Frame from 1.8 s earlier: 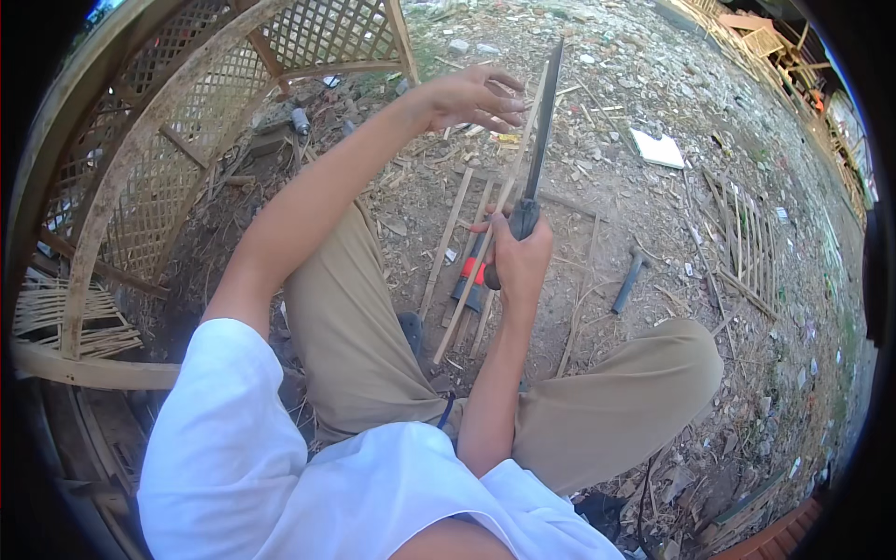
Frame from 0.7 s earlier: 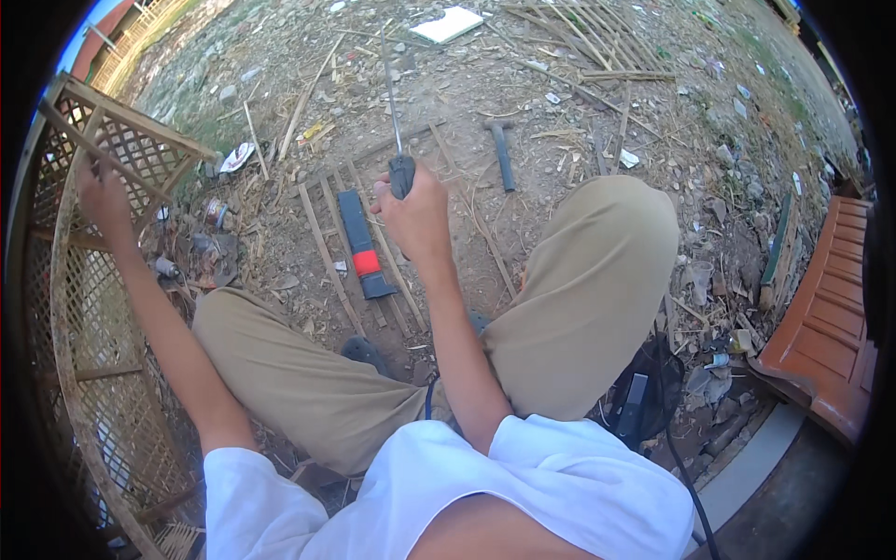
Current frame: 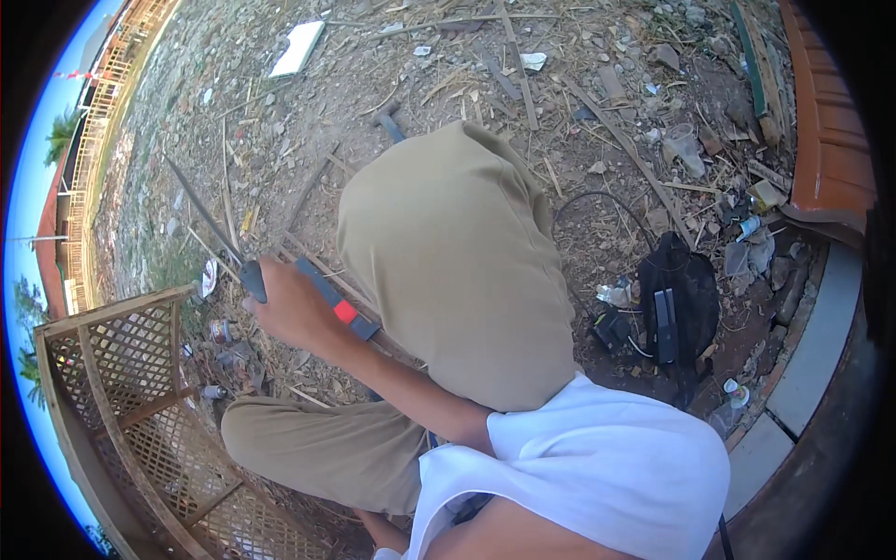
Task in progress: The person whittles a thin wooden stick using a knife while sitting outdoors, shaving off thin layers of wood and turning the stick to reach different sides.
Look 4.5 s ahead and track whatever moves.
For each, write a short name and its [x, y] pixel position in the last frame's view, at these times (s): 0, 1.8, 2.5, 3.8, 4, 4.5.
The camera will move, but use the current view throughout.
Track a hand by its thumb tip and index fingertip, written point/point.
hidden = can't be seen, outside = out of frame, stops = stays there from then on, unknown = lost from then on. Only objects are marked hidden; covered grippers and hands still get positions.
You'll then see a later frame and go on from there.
long knife with dark handle: [228, 248] [625, 91] [515, 99] [275, 224] [274, 237] [256, 229]
brown flat wooden stick: [634, 155] [611, 147] [195, 139] [190, 300] [198, 285] [198, 280]
left hand: [286, 433]/[280, 427] [583, 136]/[603, 129] [228, 96]/[243, 88] [168, 236]/[172, 209] [172, 237]/[164, 224] [186, 245]/[174, 230]
right hand: [252, 301]/[266, 282] [589, 124]/[592, 138] [428, 99]/[461, 122] [286, 262]/[304, 263] [285, 273]/[301, 273] [262, 268]/[282, 266]

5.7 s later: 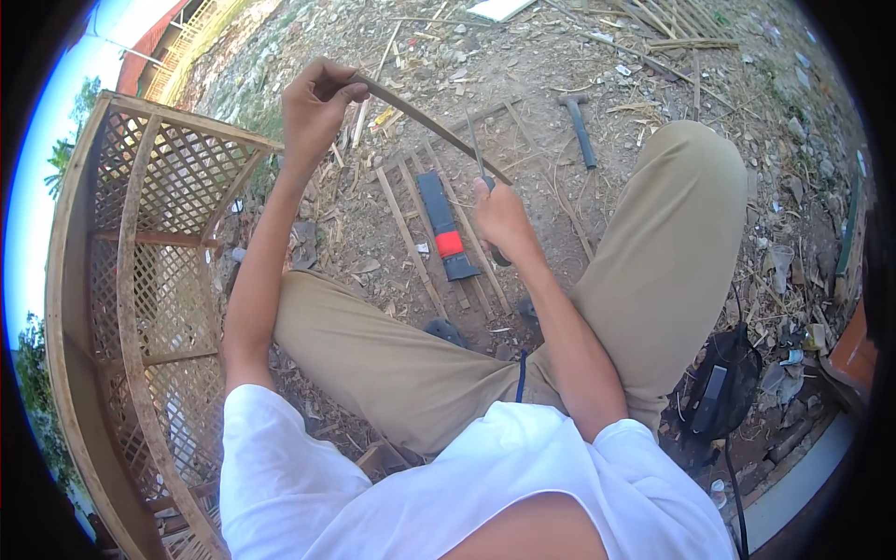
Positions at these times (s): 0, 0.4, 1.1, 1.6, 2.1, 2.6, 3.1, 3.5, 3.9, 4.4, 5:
long knife with dark handle: [480, 165] [422, 119] [454, 161] [409, 144] [449, 157] [488, 177] [501, 203] [429, 153] [453, 165] [401, 137] [443, 158]
brown flat wooden stick: [424, 120] [433, 113] [423, 131] [437, 138] [426, 135] [433, 134] [420, 129] [422, 127] [418, 128] [431, 133] [422, 132]
left hand: [361, 84]/[358, 77] [382, 84]/[384, 69] [344, 94]/[347, 82] [358, 97]/[361, 84] [347, 93]/[347, 82] [358, 88]/[360, 75] [346, 87]/[342, 75] [351, 87]/[342, 80] [350, 89]/[340, 83] [361, 94]/[353, 87] [351, 89]/[340, 87]
right hand: [475, 181]/[481, 211] [421, 149]/[436, 183] [446, 179]/[461, 194] [414, 169]/[426, 191] [452, 181]/[460, 196] [487, 195]/[492, 214] [497, 217]/[506, 228] [427, 176]/[434, 195] [454, 180]/[458, 201] [404, 159]/[414, 186] [445, 177]/[451, 196]

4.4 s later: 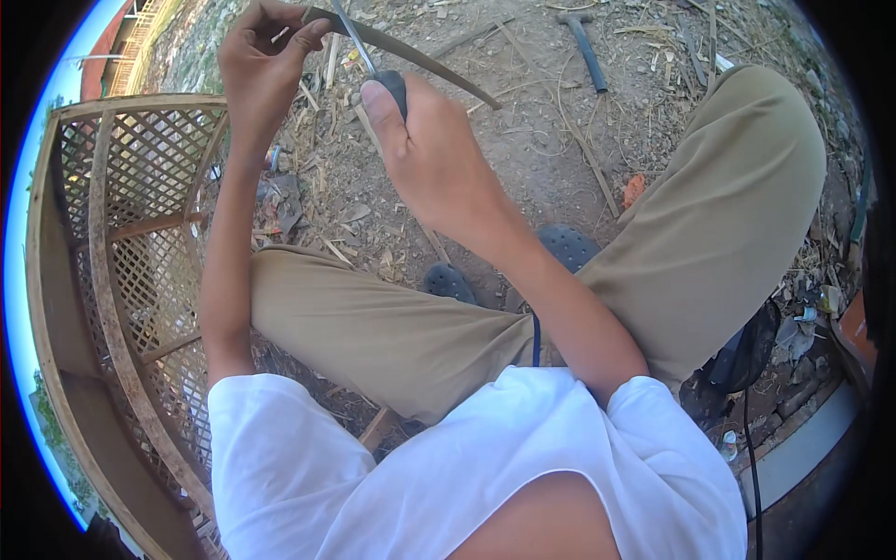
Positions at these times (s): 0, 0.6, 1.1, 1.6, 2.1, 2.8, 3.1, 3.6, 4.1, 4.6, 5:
long knife with dark handle: [368, 62] [427, 83] [486, 131] [502, 148] [468, 160] [441, 55] [382, 35] [342, 47] [371, 58] [468, 127] [361, 81]
brown flat wooden stick: [409, 55] [397, 55] [388, 56] [384, 59] [342, 76] [318, 59] [321, 55] [366, 44] [365, 50] [377, 71] [387, 75]
left hand: [315, 22]/[303, 16] [303, 20]/[289, 20] [300, 22]/[289, 18] [277, 30]/[269, 27] [235, 49]/[230, 50] [244, 25]/[235, 24] [264, 30]/[251, 25] [312, 26]/[300, 21] [309, 28]/[293, 31] [283, 30]/[278, 28] [302, 27]/[294, 29]
right hand: [374, 88]/[393, 120] [432, 105]/[441, 126] [481, 142]/[483, 164] [494, 162]/[506, 169] [472, 179]/[487, 185] [443, 73]/[446, 105] [391, 50]/[404, 101] [346, 72]/[364, 117] [382, 87]/[399, 136] [464, 139]/[468, 177] [376, 105]/[391, 131]

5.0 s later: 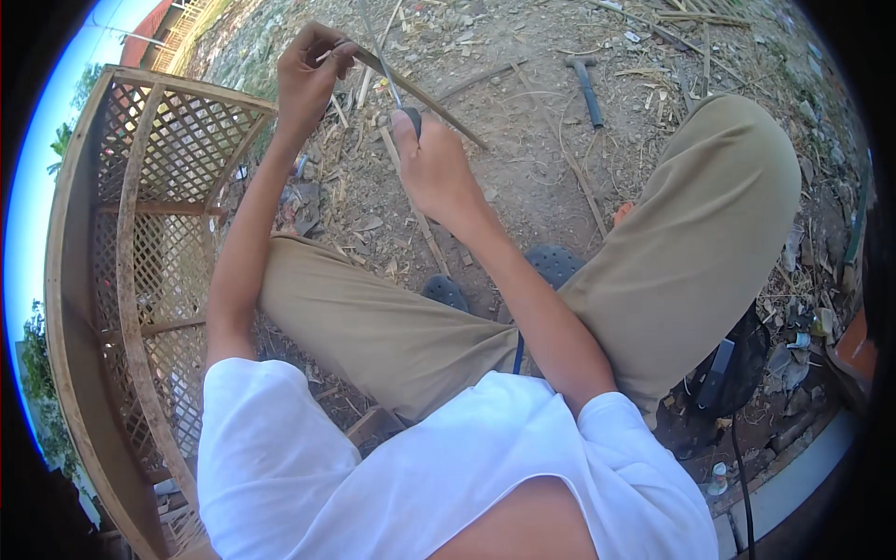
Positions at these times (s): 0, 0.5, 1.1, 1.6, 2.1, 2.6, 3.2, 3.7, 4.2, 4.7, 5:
long knife with dark handle: [395, 94] [469, 155] [475, 144] [375, 118] [406, 146] [485, 186] [415, 120] [350, 106] [346, 111] [340, 129] [336, 139]
brown flat wooden stick: [416, 94] [396, 98] [390, 99] [394, 100] [382, 109] [385, 112] [371, 119] [386, 110] [384, 101] [385, 111] [386, 117]
left hand: [354, 44]/[347, 44] [325, 58]/[319, 60] [311, 62]/[307, 65] [321, 55]/[315, 68] [295, 72]/[291, 85] [291, 72]/[287, 84] [285, 85]/[283, 94] [314, 74]/[309, 80] [321, 69]/[319, 74] [306, 80]/[305, 85] [294, 86]/[293, 93]
right hand: [404, 113]/[413, 139] [467, 171]/[471, 198] [471, 160]/[479, 176] [377, 134]/[391, 156] [411, 169]/[429, 181] [482, 205]/[497, 214] [420, 147]/[433, 161] [354, 128]/[365, 151] [343, 132]/[360, 158] [339, 154]/[363, 169] [338, 171]/[365, 180]

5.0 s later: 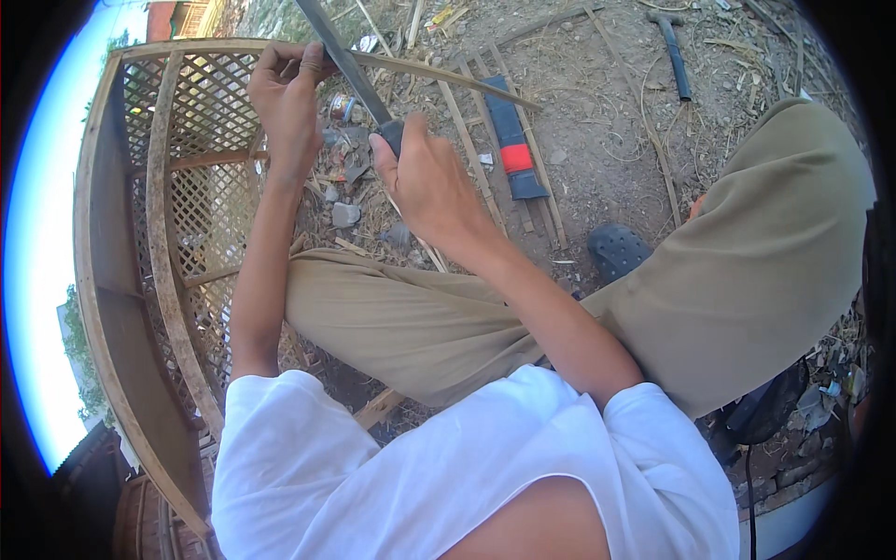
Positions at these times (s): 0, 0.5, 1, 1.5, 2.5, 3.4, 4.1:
long knife with dark handle: [372, 104] [389, 135] [459, 142] [504, 108] [371, 105] [529, 113] [487, 35]
brown flat wooden stick: [434, 73] [419, 82] [412, 75] [419, 60] [421, 66] [419, 63] [402, 47]
left hand: [315, 45]/[314, 52] [294, 62]/[293, 72] [296, 56]/[296, 64] [305, 26]/[307, 29] [332, 42]/[327, 32] [316, 38]/[311, 25] [339, 26]/[336, 3]
right hand: [376, 143]/[411, 149] [400, 171]/[429, 171] [462, 175]/[488, 175] [503, 135]/[515, 150] [373, 136]/[400, 165] [529, 134]/[539, 150] [490, 64]/[491, 101]

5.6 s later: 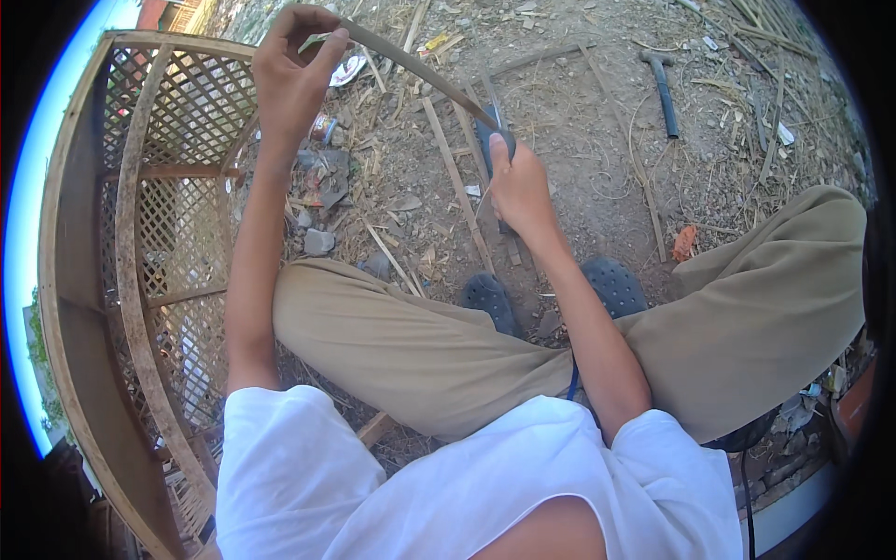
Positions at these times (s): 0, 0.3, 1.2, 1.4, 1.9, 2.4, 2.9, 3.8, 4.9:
long knife with dark handle: [500, 120] [470, 77] [491, 142] [517, 167] [467, 134] [466, 135] [507, 168] [610, 149] [546, 151]
brown flat wooden stick: [424, 73] [426, 69] [436, 92] [444, 86] [436, 88] [436, 91] [421, 90] [373, 31] [427, 44]
left hand: [343, 30]/[337, 20] [357, 28]/[362, 10] [349, 40]/[327, 39] [361, 29]/[339, 24] [336, 30]/[333, 29] [334, 33]/[330, 32] [314, 35]/[311, 35] [198, 23]/[196, 28] outside
right hand: [497, 141]/[497, 164] [470, 109]/[477, 140] [491, 166]/[500, 188] [510, 180]/[514, 198] [467, 158]/[477, 179] [475, 158]/[485, 179] [510, 189]/[519, 202] [593, 149]/[589, 169] [540, 182]/[547, 202]

